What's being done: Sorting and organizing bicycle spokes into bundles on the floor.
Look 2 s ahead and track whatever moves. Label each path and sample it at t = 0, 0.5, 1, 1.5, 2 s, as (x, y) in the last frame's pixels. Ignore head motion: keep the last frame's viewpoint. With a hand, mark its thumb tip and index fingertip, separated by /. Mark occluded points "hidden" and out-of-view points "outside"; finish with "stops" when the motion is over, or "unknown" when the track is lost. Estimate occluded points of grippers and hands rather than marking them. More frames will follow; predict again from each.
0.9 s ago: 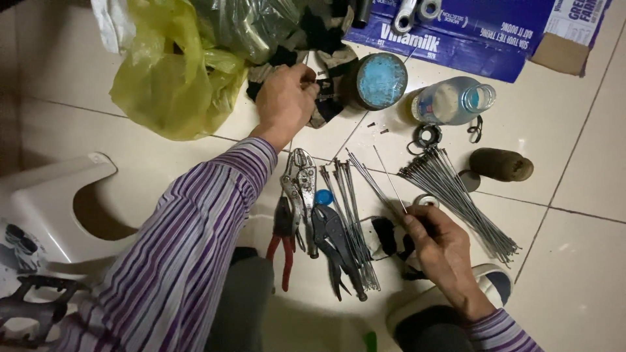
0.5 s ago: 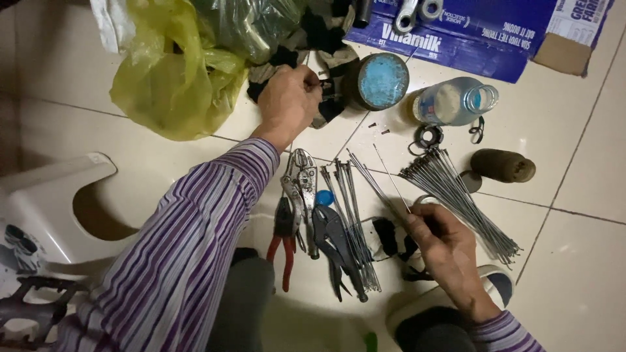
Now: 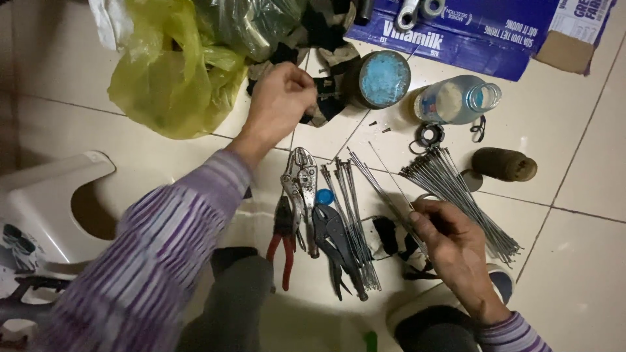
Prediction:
left hand: (310, 99)/(311, 89) (341, 160)/(350, 164) (340, 160)/(349, 166) (340, 160)/(348, 165) (342, 169)/(347, 168)
right hand: (414, 222)/(411, 208) (413, 232)/(412, 215) stops

